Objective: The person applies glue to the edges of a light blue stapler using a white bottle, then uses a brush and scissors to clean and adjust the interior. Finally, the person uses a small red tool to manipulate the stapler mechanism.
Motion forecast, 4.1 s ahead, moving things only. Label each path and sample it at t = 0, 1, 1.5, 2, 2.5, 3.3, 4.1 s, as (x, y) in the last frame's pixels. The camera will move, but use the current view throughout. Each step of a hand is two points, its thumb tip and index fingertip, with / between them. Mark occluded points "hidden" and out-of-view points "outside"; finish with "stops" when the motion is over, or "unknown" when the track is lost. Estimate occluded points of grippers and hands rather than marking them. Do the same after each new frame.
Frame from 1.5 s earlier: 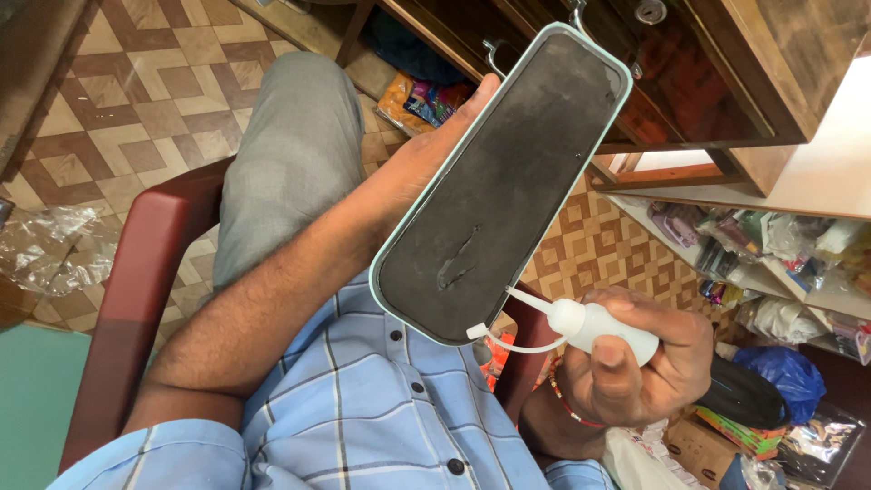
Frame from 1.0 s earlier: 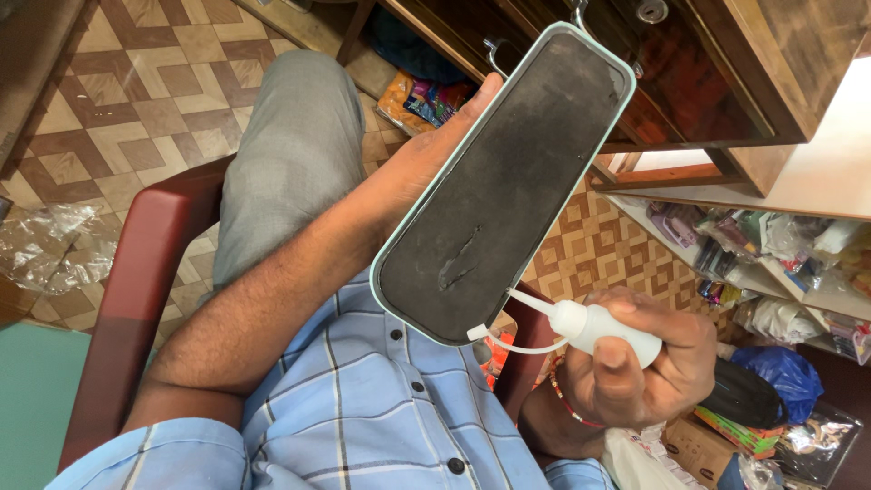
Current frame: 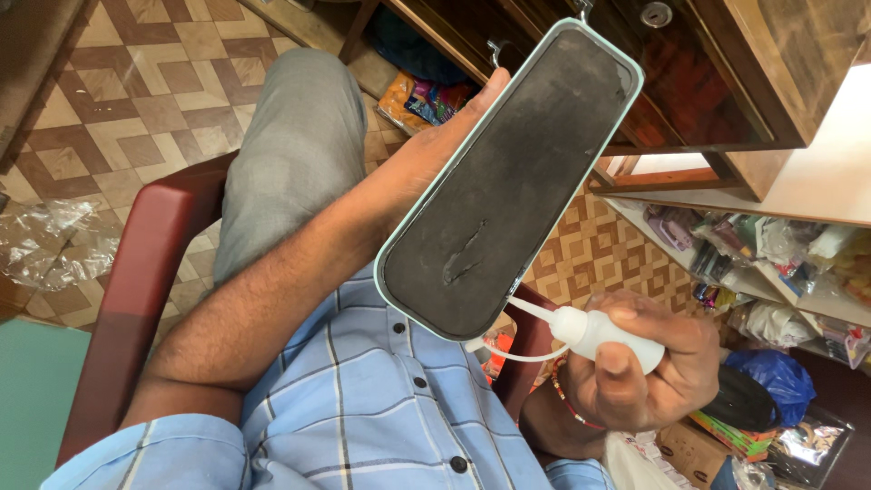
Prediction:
small white glue bottle: (603, 338) (603, 342) (602, 341) (604, 334) (594, 346) (592, 355) (594, 357)
left hand: (495, 81)/(560, 116) (494, 83)/(547, 116) (493, 85)/(552, 114) (494, 78)/(563, 112) (485, 75)/(552, 119) (482, 75)/(542, 121) (480, 74)/(541, 120)
right hand: (628, 345)/(634, 322) (630, 347)/(632, 327) (629, 349)/(633, 323) (637, 348)/(634, 320) (621, 354)/(626, 331) (616, 363)/(624, 340) (620, 369)/(629, 343)

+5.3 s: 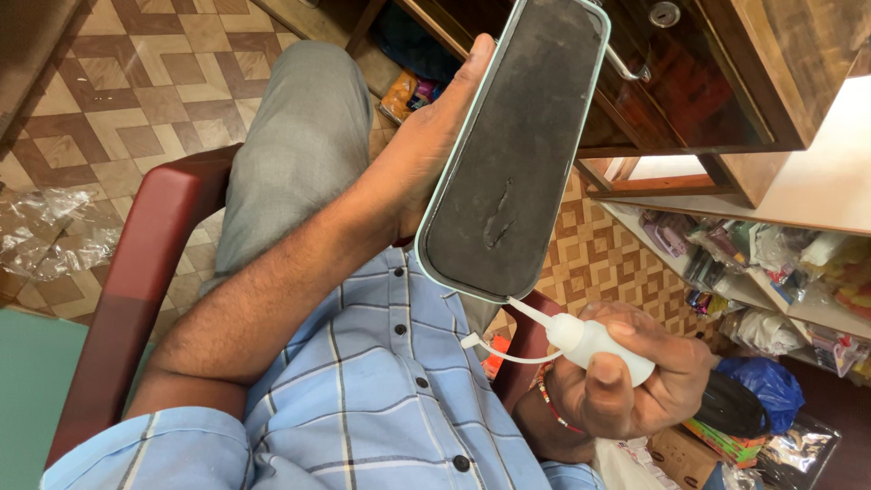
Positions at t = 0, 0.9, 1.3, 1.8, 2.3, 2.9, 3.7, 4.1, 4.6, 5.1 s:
light blue tape dispenser with black base: (512, 147) (505, 140) (500, 137) (497, 136) (496, 134) (495, 133) (471, 119) (460, 89) (485, 119) (504, 89)
small white glue bottle: (596, 346) (591, 339) (586, 327) (586, 323) (589, 322) (592, 328) (591, 317) (622, 241) (826, 28) outside
left hand: (480, 44)/(551, 88) (465, 51)/(535, 82) (460, 46)/(530, 83) (457, 44)/(527, 78) (450, 41)/(523, 79) (443, 37)/(521, 74) (409, 47)/(454, 70) (383, 14)/(465, 29) (422, 15)/(509, 48) outside/(506, 25)
right hand: (617, 358)/(633, 336) (609, 354)/(628, 330) (606, 338)/(622, 320) (605, 333)/(622, 313) (606, 331)/(628, 313) (613, 343)/(629, 321) (617, 332)/(623, 303) (637, 265)/(653, 233) (789, 30)/(860, 6) outside

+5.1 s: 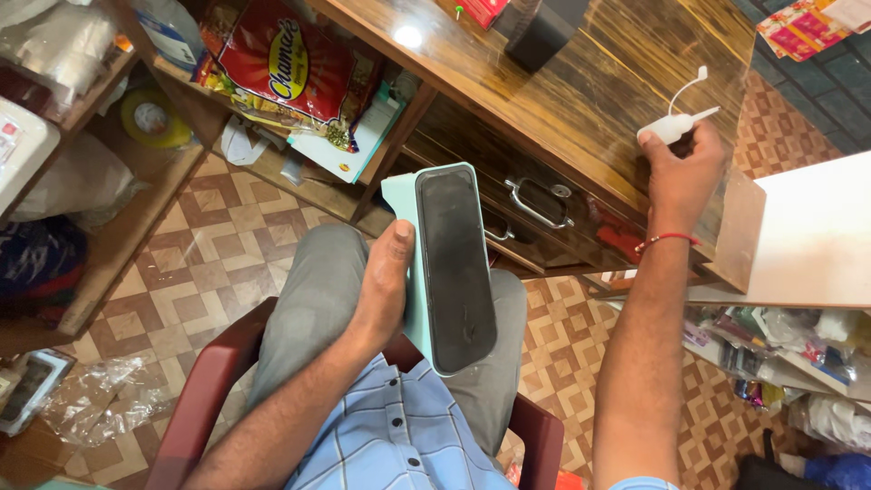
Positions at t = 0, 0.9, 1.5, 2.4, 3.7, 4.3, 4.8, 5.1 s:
light blue tape dispenser with black base: (444, 265) (441, 259) (439, 249) (450, 260) (763, 282) (748, 158) (734, 163) (734, 163)
left hand: (401, 223)/(443, 222) (424, 229)/(432, 214) (408, 205)/(444, 211) (432, 216)/(455, 227) (650, 195)/(668, 137) (523, 80)/(517, 43) (655, 66)/(664, 47) (694, 67)/(701, 46)
right hand: (644, 134)/(667, 123) (454, 290)/(454, 225) (455, 350)/(478, 249) (468, 316)/(558, 240) (744, 350)/(805, 368) (714, 187)/(776, 211) (678, 192)/(746, 190) (636, 115)/(705, 99)

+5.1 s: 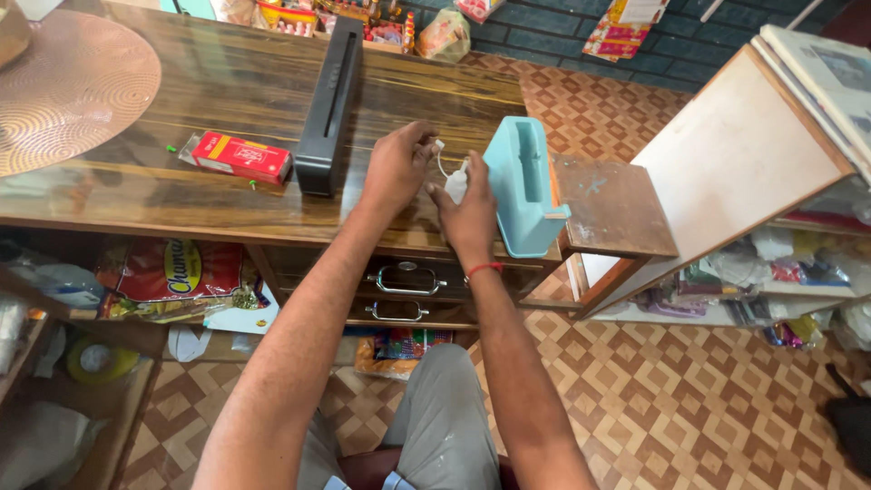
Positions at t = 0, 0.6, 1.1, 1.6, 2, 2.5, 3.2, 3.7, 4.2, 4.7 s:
small white glue bottle: (456, 184) (442, 255) (427, 288) (422, 307) (424, 318) (447, 339) (462, 388) (431, 348) (435, 334) (404, 353)
small red carton: (240, 157) (240, 157) (240, 157) (240, 157) (240, 157) (240, 157) (240, 157) (240, 157) (260, 159) (258, 152)
left hand: (438, 140)/(434, 125) (427, 210)/(428, 199) (407, 234)/(406, 238) (397, 257)/(392, 262) (399, 276)/(400, 276) (418, 303)/(416, 292) (431, 367)/(433, 353) (404, 344)/(406, 322) (230, 128)/(194, 128) (237, 140)/(198, 129)
right hand: (431, 185)/(472, 151) (425, 251)/(438, 228) (408, 287)/(415, 257) (405, 308)/(404, 279) (406, 315)/(417, 288) (433, 349)/(461, 327) (472, 370)/(469, 336) (415, 343)/(429, 333) (428, 323)/(430, 307) (393, 353)/(390, 337)

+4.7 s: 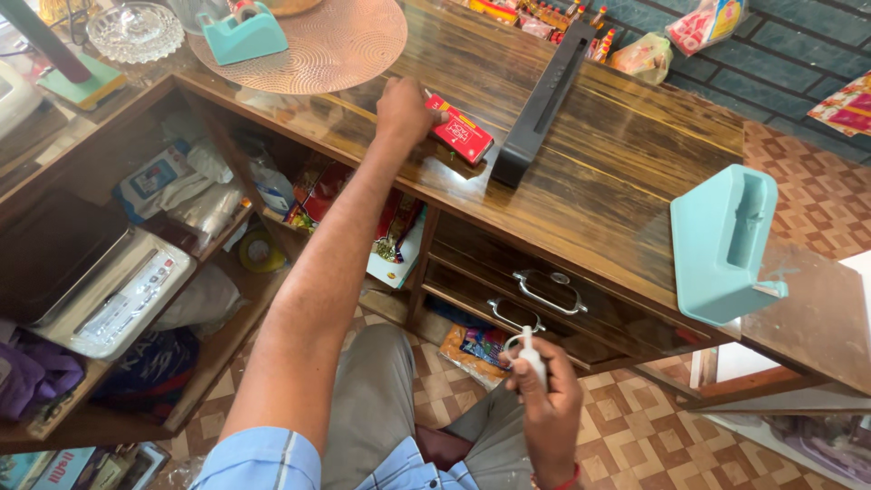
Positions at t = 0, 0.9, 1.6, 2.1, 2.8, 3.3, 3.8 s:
small white glue bottle: (531, 363) (494, 370) (494, 404) (461, 433) (453, 403) hidden hidden
small red carton: (457, 131) (463, 342) (465, 371) (468, 385) (441, 377) (397, 401) (376, 388)
left hand: (447, 116)/(420, 97) (461, 373)/(456, 339) (455, 401)/(456, 366) (444, 409)/(458, 377) (428, 407)/(432, 384) (393, 425)/(380, 397) (375, 412)/(361, 382)
right hand: (523, 359)/(522, 342) (486, 393)/(501, 350) (468, 420)/(496, 403) (448, 447)/(456, 429) (439, 414)/(455, 401) (408, 402)/(421, 384) (451, 156)/(445, 138)

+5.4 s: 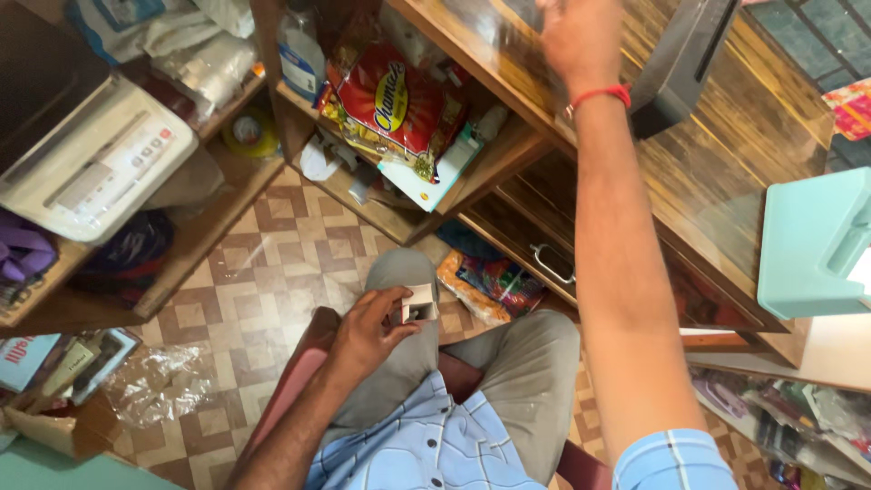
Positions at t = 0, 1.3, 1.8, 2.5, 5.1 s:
left hand: (418, 332)/(407, 291) (419, 331)/(405, 299) (411, 326)/(406, 302) (411, 323)/(400, 300) (439, 388)/(432, 380)
right hand: outside (439, 306)/(444, 294) (425, 307)/(423, 292) (412, 318)/(414, 305) (462, 69)/(481, 64)

